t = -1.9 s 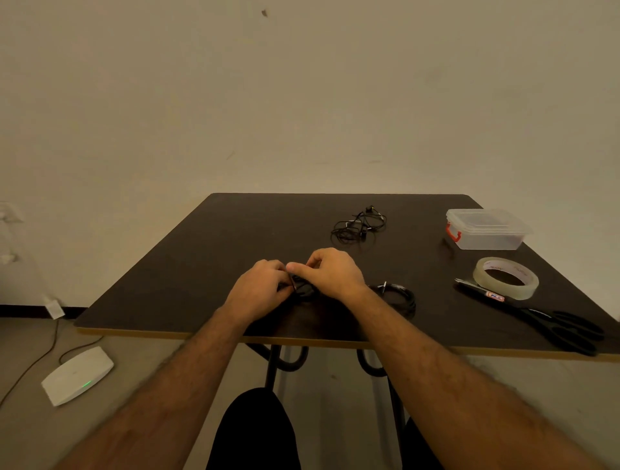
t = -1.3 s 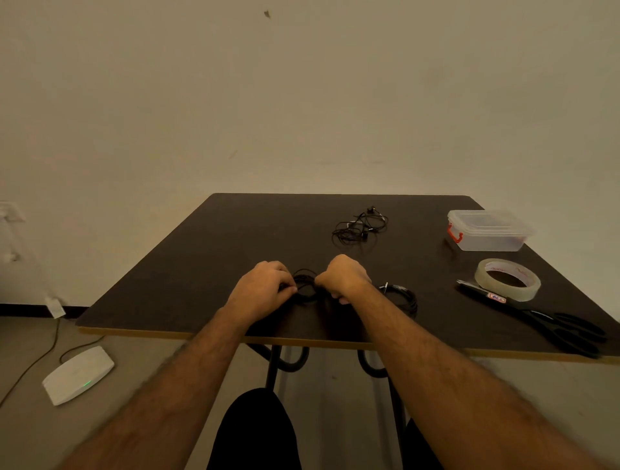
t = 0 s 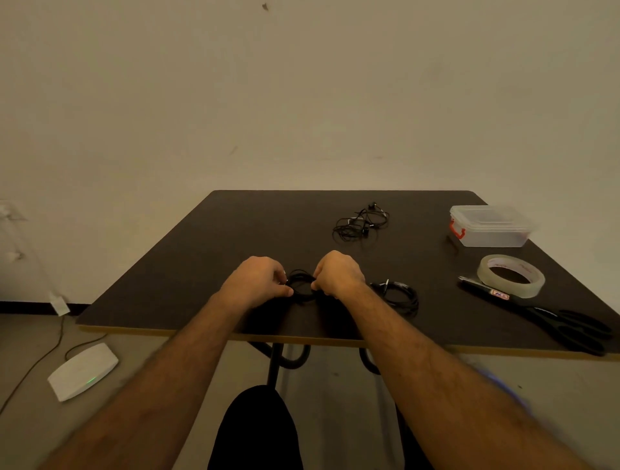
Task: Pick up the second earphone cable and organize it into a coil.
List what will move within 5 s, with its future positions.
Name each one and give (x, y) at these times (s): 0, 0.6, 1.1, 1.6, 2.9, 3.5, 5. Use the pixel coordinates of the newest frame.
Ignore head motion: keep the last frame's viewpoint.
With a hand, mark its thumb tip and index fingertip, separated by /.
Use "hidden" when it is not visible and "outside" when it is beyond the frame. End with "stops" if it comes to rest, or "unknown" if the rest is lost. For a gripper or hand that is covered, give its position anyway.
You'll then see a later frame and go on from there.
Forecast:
left hand: (291, 289)/(287, 280) (294, 272)/(291, 272) (294, 266)/(290, 273) (295, 273)/(291, 273) (295, 273)/(291, 277) (289, 266)/(289, 269) (292, 281)/(286, 281)
right hand: (311, 285)/(317, 277) (312, 283)/(317, 277) (312, 276)/(318, 278) (313, 275)/(319, 276) (312, 273)/(319, 276) (306, 263)/(318, 269) (306, 279)/(315, 277)

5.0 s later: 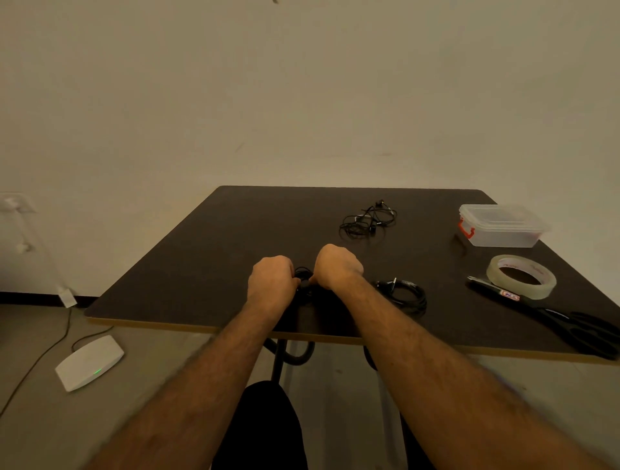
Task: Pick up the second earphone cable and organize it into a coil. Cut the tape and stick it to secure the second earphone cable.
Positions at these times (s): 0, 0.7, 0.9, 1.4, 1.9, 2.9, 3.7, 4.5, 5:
black scissors: (544, 315) (544, 315) (544, 315) (544, 315) (544, 315) (544, 315) (544, 315) (548, 322) (597, 314)
left hand: (299, 278)/(292, 277) (297, 277)/(297, 263) (296, 268)/(294, 269) (290, 266)/(294, 261) (294, 290)/(298, 283) (294, 272)/(298, 265) (481, 257)/(476, 255) (491, 277)/(489, 280) (489, 276)/(490, 281)
right hand: (312, 276)/(322, 274) (311, 268)/(311, 272) (304, 256)/(304, 259) (314, 265)/(307, 261) (309, 288)/(308, 286) (322, 254)/(318, 257) (577, 305)/(569, 296) (580, 340)/(560, 314) outside/(605, 311)

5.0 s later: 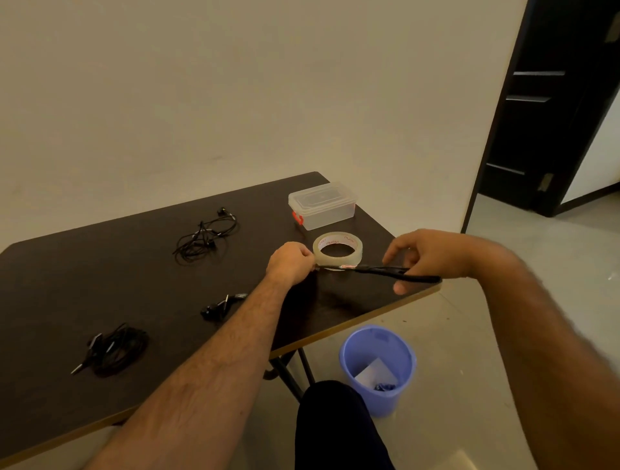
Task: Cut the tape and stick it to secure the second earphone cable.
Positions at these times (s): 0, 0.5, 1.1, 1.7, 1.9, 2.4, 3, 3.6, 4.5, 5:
black scissors: (378, 271) (317, 244) (327, 239) (388, 300) (373, 305) (359, 293) (362, 294) (359, 292) (355, 293) (361, 288)
small piece of clear tape: hidden hidden hidden hidden hidden hidden (316, 269) (312, 269) (305, 265) (306, 264)
left hand: (314, 260)/(316, 263) (314, 262)/(315, 266) (310, 272)/(309, 274) (318, 276)/(320, 280) (319, 275)/(321, 279) (314, 271)/(319, 275) (309, 274)/(310, 279) (305, 273)/(307, 277) (296, 271)/(302, 276) (297, 272)/(304, 275)
right hand: (393, 290)/(384, 266) (338, 265)/(331, 239) (340, 256)/(345, 242) (401, 294)/(384, 325) (385, 295)/(365, 331) (365, 286)/(351, 314) (360, 296)/(367, 313) (355, 298)/(361, 301) (367, 306)/(370, 299) (379, 294)/(377, 273)

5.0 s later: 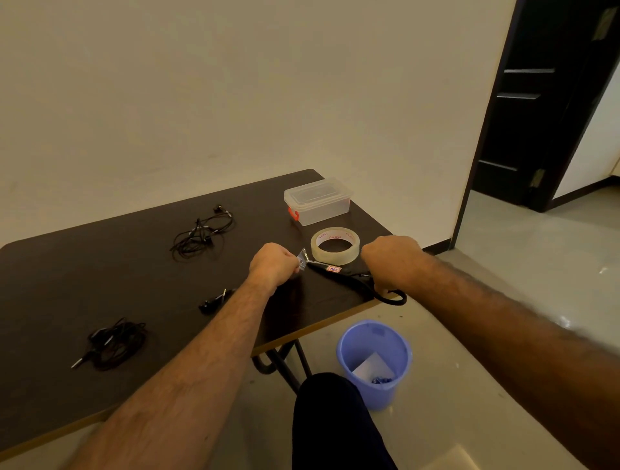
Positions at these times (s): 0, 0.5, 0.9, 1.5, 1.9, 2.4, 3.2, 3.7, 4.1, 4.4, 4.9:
coiled black earphones: (115, 344) (115, 344) (115, 344) (115, 344) (115, 344) (117, 345) (120, 335) (108, 332) (95, 304) (82, 301) (81, 296)
black scissors: (356, 280) (357, 281) (332, 300) stops
small piece of clear tape: (302, 259) (301, 256) (293, 259) (135, 284) (116, 274) (107, 291) (87, 315) (74, 280) (45, 232) (20, 208) (64, 193)
left hand: (294, 267)/(300, 269) (293, 259)/(300, 265) (292, 254)/(294, 256) (122, 279)/(129, 274) (97, 337)/(104, 316) (119, 358)/(128, 341) (117, 339)/(130, 335) (88, 312)/(99, 327) (63, 274)/(101, 289) (17, 263)/(65, 307) outside/(42, 316)
right hand: (374, 286)/(372, 266) (377, 289)/(374, 264) (294, 245)/(303, 244) (138, 273)/(141, 277) (130, 264)/(131, 268) (118, 279)/(120, 282) (103, 307)/(95, 311) (92, 271)/(87, 276) (68, 220)/(62, 234) (49, 191)/(34, 208) (99, 184)/(88, 197)

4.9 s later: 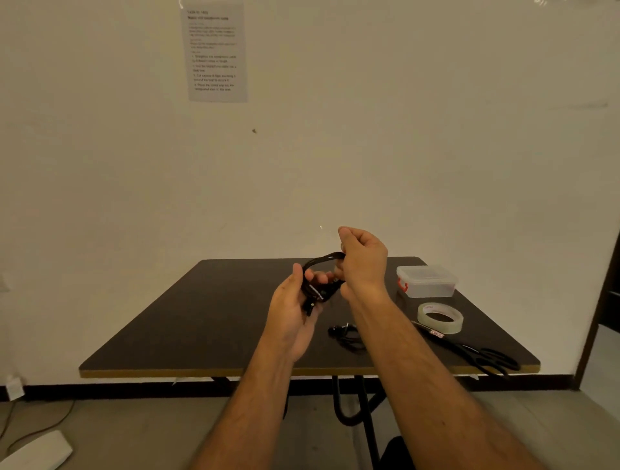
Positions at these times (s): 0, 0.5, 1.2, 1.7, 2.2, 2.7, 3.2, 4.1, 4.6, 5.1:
coiled black earphones: (325, 277) (320, 277) (325, 275) (338, 283) (336, 281) (335, 288) (341, 296) (341, 288) (334, 286) (332, 296)
small piece of clear tape: (329, 231) (328, 240) (333, 237) (332, 258) (330, 255) (332, 265) (341, 268) (343, 266) (337, 263) (333, 271)
left hand: (299, 266)/(317, 279) (292, 258)/(308, 279) (304, 247)/(313, 271) (323, 243)/(331, 271) (322, 242)/(329, 273) (329, 250)/(330, 280) (336, 261)/(338, 286) (349, 269)/(342, 245) (339, 261)/(339, 268) (330, 270)/(339, 280)
right hand: (343, 230)/(339, 235) (344, 241)/(339, 242) (341, 236)/(346, 235) (336, 254)/(336, 255) (335, 252)/(344, 257) (334, 260)/(337, 262) (343, 263)/(344, 272) (344, 270)/(342, 267) (343, 276)/(340, 262) (330, 277)/(325, 266)

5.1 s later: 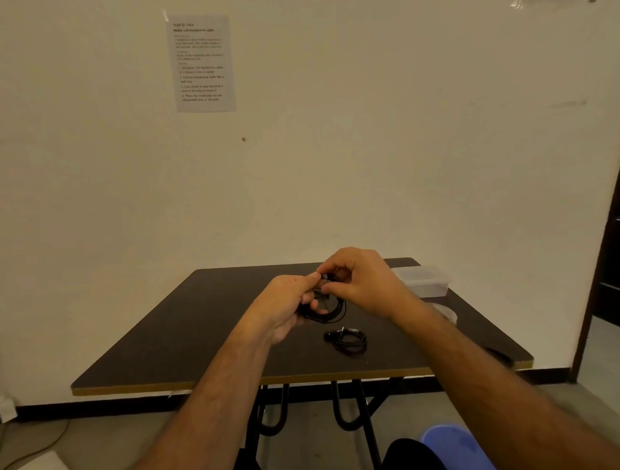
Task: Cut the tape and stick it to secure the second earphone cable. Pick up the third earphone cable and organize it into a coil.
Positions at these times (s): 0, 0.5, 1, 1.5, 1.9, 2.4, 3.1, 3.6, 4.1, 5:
coiled black earphones: (324, 301) (311, 319) (302, 338) (292, 346) (289, 349) (296, 349) stops
tangled black earphones: (323, 285) (323, 285) (323, 285) (323, 285) (323, 285) (323, 285) (323, 285) (323, 289) (315, 225) (328, 234)
small piece of clear tape: (324, 276) (310, 291) hidden hidden hidden (297, 338) stops
left hand: (320, 276)/(330, 285) (307, 293)/(316, 302) (305, 317)/(309, 324) (295, 329)/(292, 344) (281, 318)/(281, 333) (280, 307)/(281, 318) (314, 291)/(310, 276) (317, 292)/(316, 293) (300, 211)/(301, 214) (331, 109)/(329, 147)
right hand: (320, 282)/(315, 271) (310, 297)/(310, 296) (308, 324)/(306, 323) (296, 330)/(294, 332) (299, 333)/(295, 331) (313, 304)/(312, 305) (336, 292)/(337, 276) (327, 294)/(330, 291) (325, 216)/(326, 213) (352, 250)/(341, 244)

